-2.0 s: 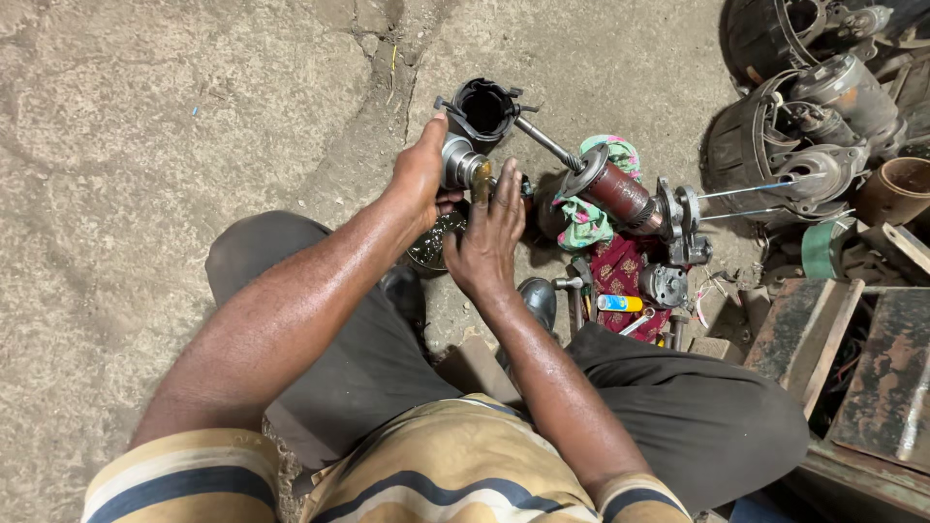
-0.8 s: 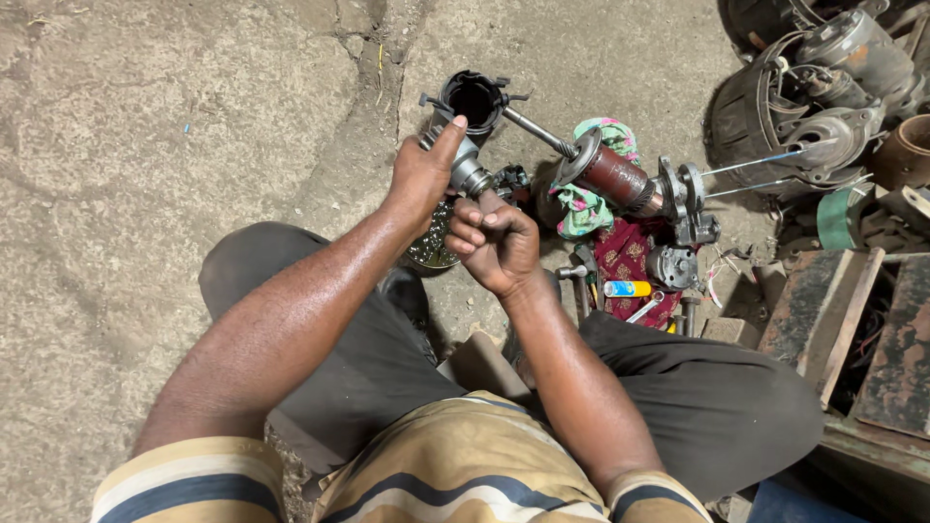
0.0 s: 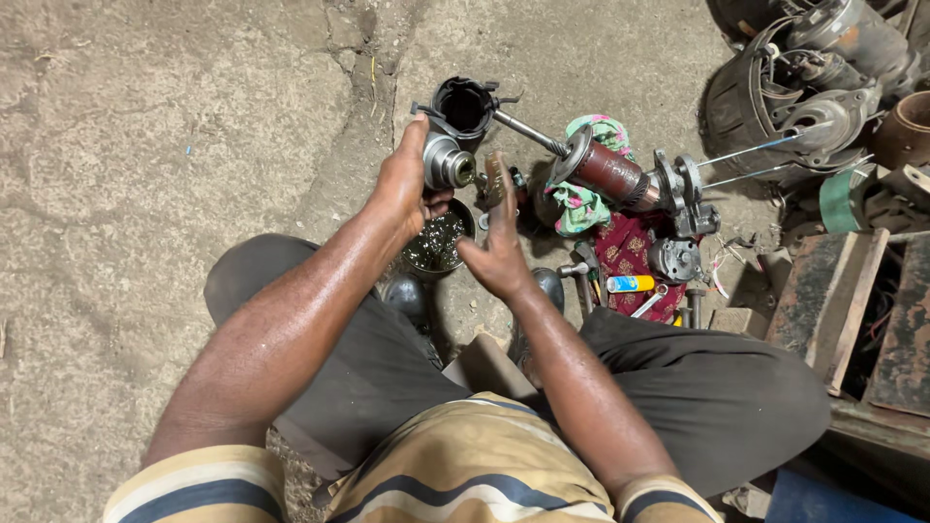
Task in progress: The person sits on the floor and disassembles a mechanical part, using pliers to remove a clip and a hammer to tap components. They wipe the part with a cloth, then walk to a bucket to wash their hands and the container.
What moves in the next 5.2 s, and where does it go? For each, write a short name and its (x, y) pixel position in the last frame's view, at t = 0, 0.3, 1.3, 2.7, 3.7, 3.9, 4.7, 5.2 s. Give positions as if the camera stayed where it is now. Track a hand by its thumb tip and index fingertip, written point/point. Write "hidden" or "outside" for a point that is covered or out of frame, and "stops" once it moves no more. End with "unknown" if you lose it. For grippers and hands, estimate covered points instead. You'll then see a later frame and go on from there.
silver starter pinion drive: (446, 163) (443, 164) (476, 136) (476, 95) (551, 126) (549, 137) hidden hidden
left hand: (420, 120)/(445, 154) (422, 118)/(449, 158) (441, 103)/(463, 142) (444, 77)/(439, 110) (512, 124)/(515, 128) (511, 147)/(504, 148) (493, 288)/(495, 253) (468, 210)/(458, 163)
right hand: (464, 243)/(496, 160) (457, 233)/(477, 158) (508, 204)/(518, 178) (632, 147)/(668, 120) (631, 150)/(663, 121) (631, 151)/(662, 121) (504, 141)/(496, 116) (527, 141)/(498, 122)

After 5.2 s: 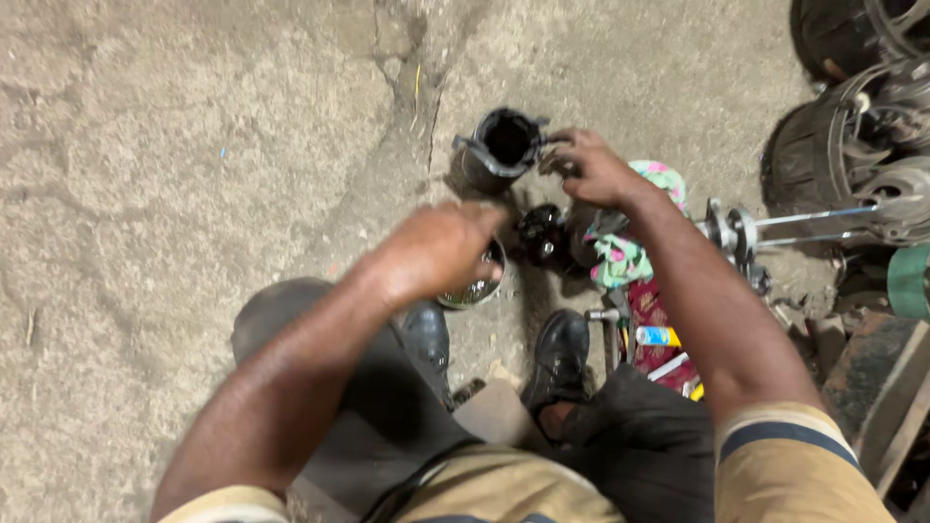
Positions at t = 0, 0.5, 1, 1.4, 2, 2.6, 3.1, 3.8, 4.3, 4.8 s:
round tin of grease: (471, 276) (471, 276) (471, 276) (436, 242) (432, 234) (423, 227) stops
green floral cloth: (634, 232) (634, 232) (634, 232) (634, 232) (634, 232) (634, 232) (627, 216) (662, 201) (623, 186) (645, 202)
left hand: (498, 280)/(493, 223) (490, 283)/(486, 216) (479, 271)/(469, 199) (476, 262)/(467, 192) (485, 265)/(482, 199) (504, 295)/(496, 233) (558, 252)/(543, 216) (653, 152)/(654, 138) (644, 122)/(635, 128) (660, 156)/(653, 151)
right hand: (571, 187)/(541, 163) (491, 315)/(476, 285) (492, 330)/(512, 281) (445, 280)/(486, 250) (450, 298)/(454, 259) (840, 360)/(855, 307) (626, 175)/(638, 188) (698, 178)/(683, 183) (670, 208)/(659, 172) (661, 195)/(655, 186)

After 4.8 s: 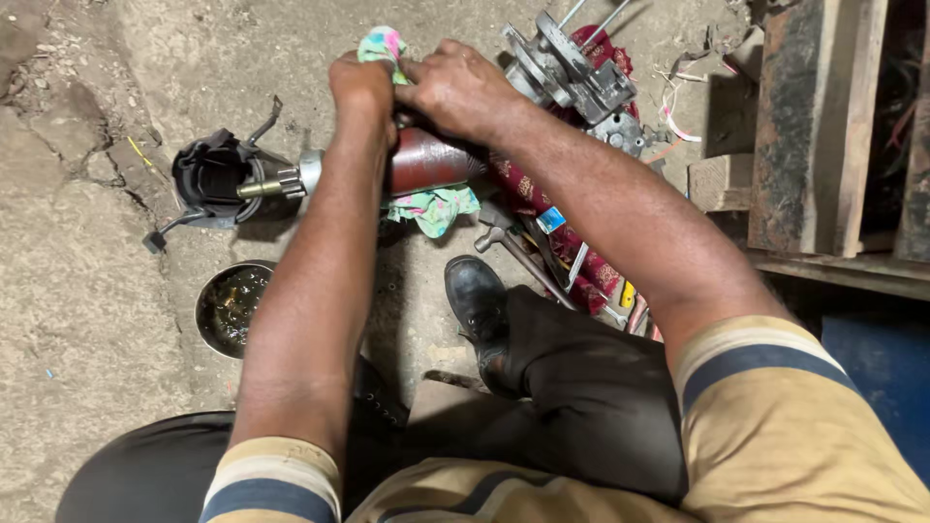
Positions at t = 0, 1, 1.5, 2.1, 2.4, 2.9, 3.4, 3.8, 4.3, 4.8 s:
red armature with steel shaft: (430, 160) (430, 160) (400, 154) (403, 153) (402, 156) (402, 155) (397, 157) (397, 155) (398, 164) (397, 166)
green floral cloth: (410, 123) (419, 142) (424, 151) stops
brush holder with brown ring plate: (368, 222) (368, 222) (363, 218) (315, 241) (309, 246) (296, 261) (309, 268) stops
small dark metal collar: hidden hidden hidden hidden hidden hidden hidden (395, 220) (403, 225) (351, 267)
left hand: (388, 53)/(384, 48) (304, 227)/(299, 228) (379, 217)/(333, 188) (331, 230)/(302, 222) (319, 235)/(301, 238) (353, 228)/(334, 223) (387, 193)/(382, 185) (377, 206)/(381, 206) (416, 223)/(398, 211) (347, 284)/(351, 247)

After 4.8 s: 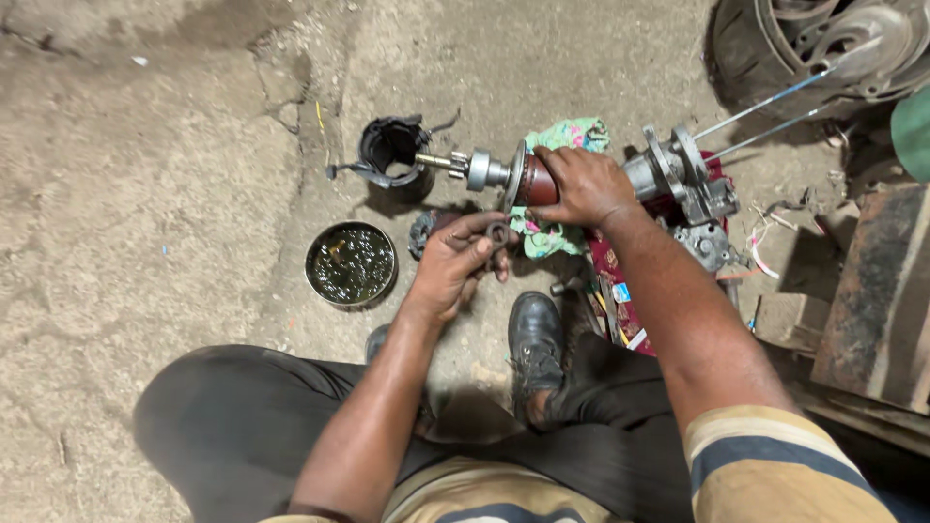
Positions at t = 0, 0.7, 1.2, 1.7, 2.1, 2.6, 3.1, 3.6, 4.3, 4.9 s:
small dark metal collar: (497, 234) (412, 161) (422, 161) (437, 163) (446, 164) hidden hidden hidden hidden hidden
left hand: (491, 244)/(502, 220) (404, 153)/(407, 162) (416, 145)/(417, 163) (427, 154)/(426, 165) (446, 172)/(447, 172) (482, 233)/(480, 231) (472, 229)/(473, 226) (440, 206)/(437, 196) (426, 208)/(431, 187) (422, 203)/(424, 206)

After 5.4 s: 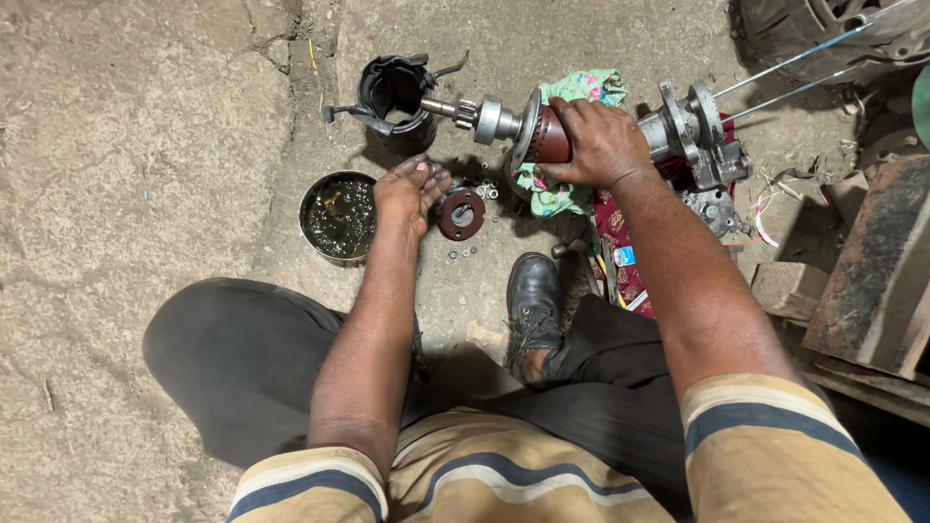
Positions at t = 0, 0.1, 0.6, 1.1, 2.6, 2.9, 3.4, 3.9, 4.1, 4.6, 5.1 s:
silver starter pinion drive: (490, 121) (490, 121) (490, 121) (490, 121) (490, 121) (490, 121) (490, 121) (488, 120) (488, 123) (484, 123) (528, 149)
red armature with steel shaft: (559, 137) (559, 136) (558, 138) (558, 137) (561, 137) (560, 141) (559, 140) (559, 139) (557, 141) (549, 151) (547, 212)
thin metal ring clip: (429, 169) (428, 167) (432, 166) (436, 165) (422, 108) (421, 112) (422, 108) (422, 108) (423, 110) (419, 95) hidden
left hand: (423, 164)/(425, 158) (422, 165)/(425, 157) (429, 171)/(428, 152) (430, 159)/(428, 156) (416, 94)/(423, 107) (416, 97)/(431, 104) (417, 94)/(461, 96) (418, 98)/(463, 100) (418, 94)/(466, 96) (413, 82)/(466, 82) (474, 55)/(512, 82)
right hand: (538, 175)/(557, 96) (539, 174)/(558, 96) (539, 173)/(557, 96) (538, 174)/(557, 97) (538, 175)/(557, 98) (539, 175)/(556, 100) (556, 192)/(580, 98) (555, 188)/(582, 89) (560, 188)/(581, 99) (557, 193)/(578, 130) (526, 251)/(585, 195)

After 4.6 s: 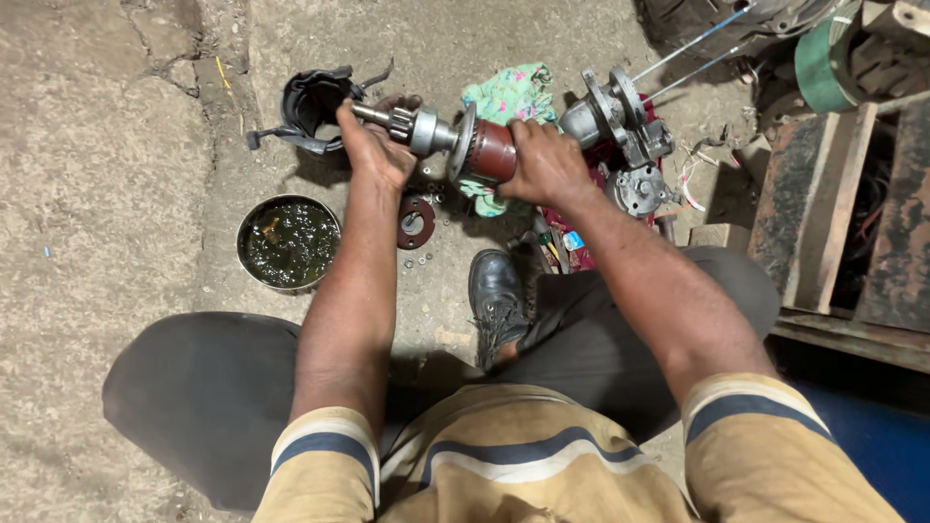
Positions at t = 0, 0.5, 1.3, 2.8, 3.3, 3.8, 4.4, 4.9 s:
silver starter pinion drive: (426, 132) (473, 154) (570, 200) hidden (482, 197) (489, 190) stops
red armature with steel shaft: (493, 153) (501, 214) (556, 265) (496, 242) (477, 230) (476, 231) (476, 216) (472, 222)
red-handled pliers: hidden hidden hidden hidden hidden hidden (667, 364) (641, 338)
left hand: (345, 97)/(400, 91) (406, 67)/(448, 90) (549, 79)/(573, 133) (532, 180)/(528, 198) (473, 143)/(484, 169) (487, 116)/(496, 152) (478, 110)/(490, 140) (485, 116)/(481, 137)
right hand: (507, 192)/(517, 129) (486, 255)/(534, 192) (515, 293)/(583, 224) (466, 234)/(478, 215) (441, 242)/(473, 203) (531, 208)/(542, 191) (757, 351)/(765, 347) (612, 353)/(641, 341)

